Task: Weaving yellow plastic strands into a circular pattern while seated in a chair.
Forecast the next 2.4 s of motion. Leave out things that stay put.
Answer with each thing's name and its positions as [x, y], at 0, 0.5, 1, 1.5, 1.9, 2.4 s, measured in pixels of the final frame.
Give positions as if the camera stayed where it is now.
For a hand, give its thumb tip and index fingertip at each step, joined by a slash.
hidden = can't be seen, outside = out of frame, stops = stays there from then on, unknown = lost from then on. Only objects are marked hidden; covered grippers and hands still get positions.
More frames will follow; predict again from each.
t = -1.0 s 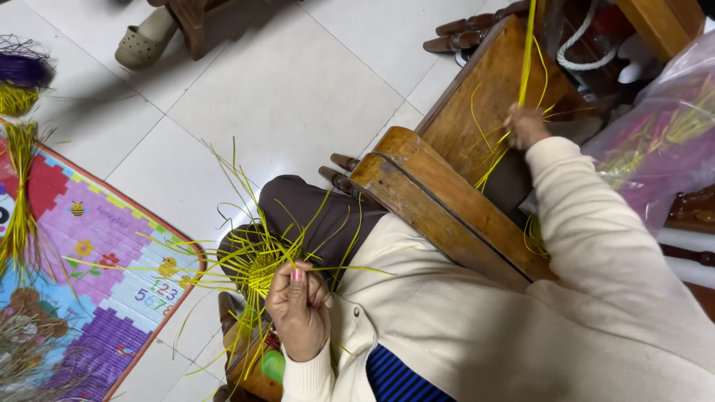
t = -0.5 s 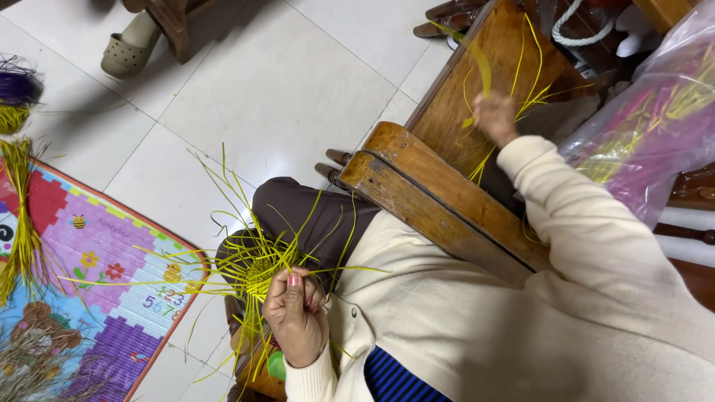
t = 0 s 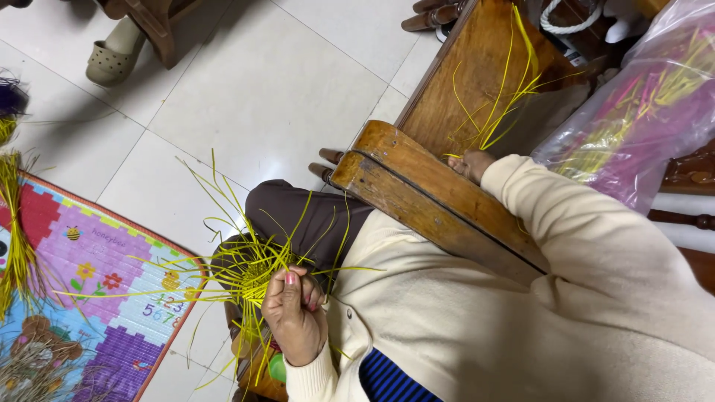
bunch of loose yellow strands: [500, 109] [476, 95] stops
single yellow strand: [318, 271] [292, 254] [237, 318] [197, 353] [200, 266] [20, 245]
left hand: [291, 275]/[305, 275] [299, 267]/[307, 263] [250, 308]/[250, 288] [211, 349]/[223, 338] [209, 395]/[213, 381] [143, 378]/[140, 373]
right hand: [467, 154]/[454, 158] [403, 126]/[397, 122] [218, 316]/[211, 322] [175, 359]/[182, 347] [200, 146]/[205, 155] [202, 185]/[190, 186]

